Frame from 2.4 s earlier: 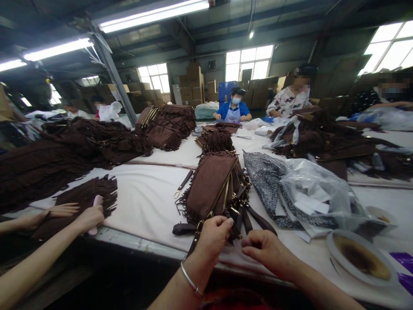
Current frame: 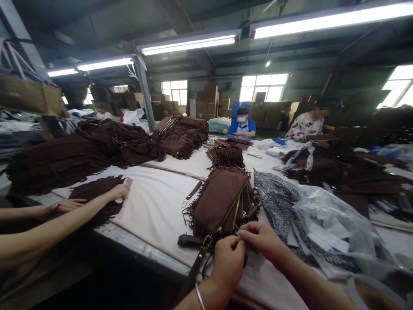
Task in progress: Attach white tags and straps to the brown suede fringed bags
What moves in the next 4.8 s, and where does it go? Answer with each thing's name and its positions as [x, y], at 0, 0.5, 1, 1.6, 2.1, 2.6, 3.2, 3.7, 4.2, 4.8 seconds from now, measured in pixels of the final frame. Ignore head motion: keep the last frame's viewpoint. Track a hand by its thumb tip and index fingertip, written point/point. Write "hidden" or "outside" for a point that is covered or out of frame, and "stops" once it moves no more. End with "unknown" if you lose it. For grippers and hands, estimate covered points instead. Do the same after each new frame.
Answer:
thin white paper tag: [240, 239] [242, 243] [243, 254] [244, 258] [246, 250] [242, 240] [232, 252] [220, 256] [221, 255] [222, 252]
left hand: [244, 240]/[249, 256] [236, 234]/[239, 249] [211, 225]/[211, 232] [229, 242]/[227, 256] [240, 249]/[243, 266] [240, 239]/[243, 259] [221, 234]/[218, 249] [212, 239]/[210, 258] [218, 244]/[217, 261] [221, 244]/[222, 255]
right hand: [239, 232]/[241, 239] [234, 224]/[236, 229] [238, 237]/[241, 244] [236, 237]/[237, 243] [242, 236]/[243, 248] [243, 230]/[245, 241] [231, 239]/[230, 246] [218, 236]/[217, 245] [219, 237]/[220, 247] [225, 256]/[218, 248]

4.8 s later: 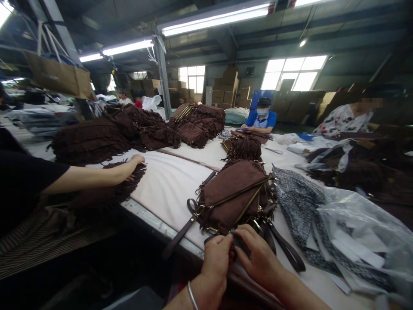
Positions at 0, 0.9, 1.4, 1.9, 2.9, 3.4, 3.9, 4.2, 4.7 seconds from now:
left hand: [235, 233]/[235, 244] [236, 233]/[244, 242] [231, 238]/[236, 244] [231, 237]/[234, 248] unknown

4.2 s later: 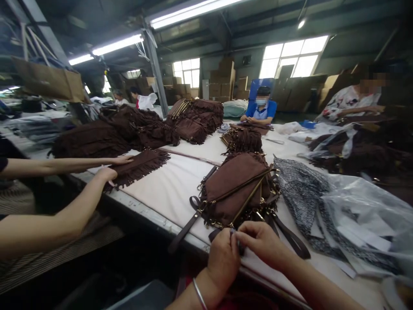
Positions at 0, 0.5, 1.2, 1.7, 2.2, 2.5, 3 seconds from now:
left hand: [231, 234]/[237, 241] [229, 237]/[234, 241] [232, 235]/[236, 245] [236, 235]/[236, 244] [238, 236]/[242, 249] stops
right hand: [236, 234]/[238, 244] [231, 231]/[240, 237] [243, 238]/[237, 242] [241, 235]/[237, 236] [241, 233]/[238, 240] [234, 232]/[236, 242] [235, 229]/[235, 234]

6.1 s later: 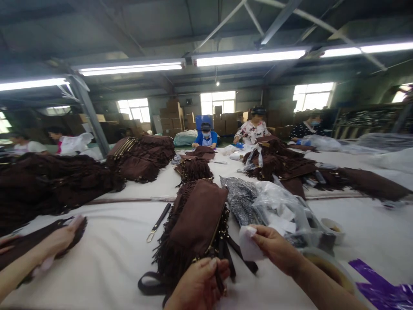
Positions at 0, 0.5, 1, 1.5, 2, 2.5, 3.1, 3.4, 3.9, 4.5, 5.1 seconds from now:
thin white paper tag: [249, 243] [224, 268] [233, 299] [231, 299] [231, 300] [228, 296] [211, 273] [212, 270] [212, 270] [211, 268] [209, 272]
left hand: [219, 260]/[220, 266] [222, 269]/[219, 286] [208, 254]/[211, 257] [211, 257]/[211, 270] [212, 257]/[211, 267] [213, 258]/[211, 273] [206, 267]/[210, 271] [206, 263]/[208, 270] [203, 263]/[209, 271] [204, 260]/[212, 268] [208, 257]/[213, 276]
right hand: [249, 234]/[246, 240] [224, 256]/[225, 268] [230, 288]/[240, 299] [225, 290]/[234, 298] [227, 294]/[236, 302] [225, 289]/[232, 296] [208, 255]/[211, 269] [207, 253]/[213, 268] [207, 249]/[212, 262] [208, 252]/[213, 264] [200, 256]/[204, 267]

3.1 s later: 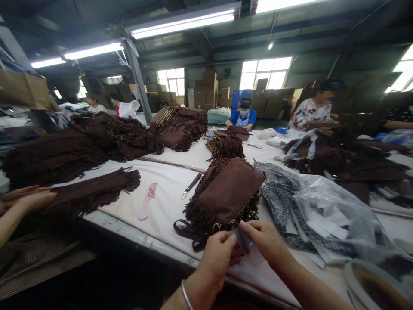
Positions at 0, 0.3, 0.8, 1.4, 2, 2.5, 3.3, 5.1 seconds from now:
thin white paper tag: [243, 239] [243, 237] [243, 237] [243, 235] [240, 238] [244, 253] [245, 251] [244, 249]
left hand: [240, 232]/[241, 237] [238, 229]/[239, 235] [237, 229]/[239, 236] [237, 226]/[242, 235] [241, 225]/[243, 241] [243, 235]/[246, 247] [243, 234]/[245, 244] [244, 242]/[245, 260]
right hand: [241, 224]/[241, 236] [241, 222]/[243, 236] [240, 219]/[243, 231] [242, 221]/[244, 232] [233, 222]/[235, 232] [236, 228]/[245, 242] [240, 232]/[240, 240] [241, 238]/[240, 245]

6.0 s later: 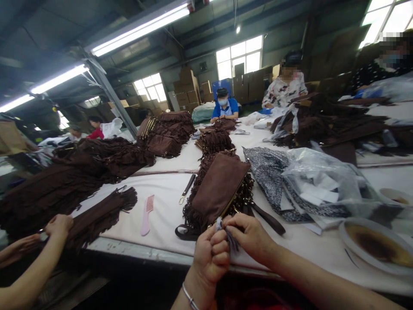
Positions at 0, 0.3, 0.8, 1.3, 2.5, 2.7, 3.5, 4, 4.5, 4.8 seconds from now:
thin white paper tag: [223, 229] [223, 228] [226, 235] [227, 232] [230, 236] [229, 237] [230, 237] [230, 240] [230, 239] [227, 242]
left hand: [218, 224]/[216, 232] [221, 225]/[222, 234] [224, 222]/[231, 232] [224, 220]/[230, 234] [237, 243]/[237, 228] [230, 241]/[235, 230] [223, 238]/[230, 238] [220, 231]/[226, 235] [225, 234]/[231, 238] [223, 226]/[229, 237]
right hand: [230, 226]/[225, 232] [228, 226]/[228, 238] [232, 227]/[231, 239] [235, 224]/[235, 232] [233, 226]/[231, 233] stops

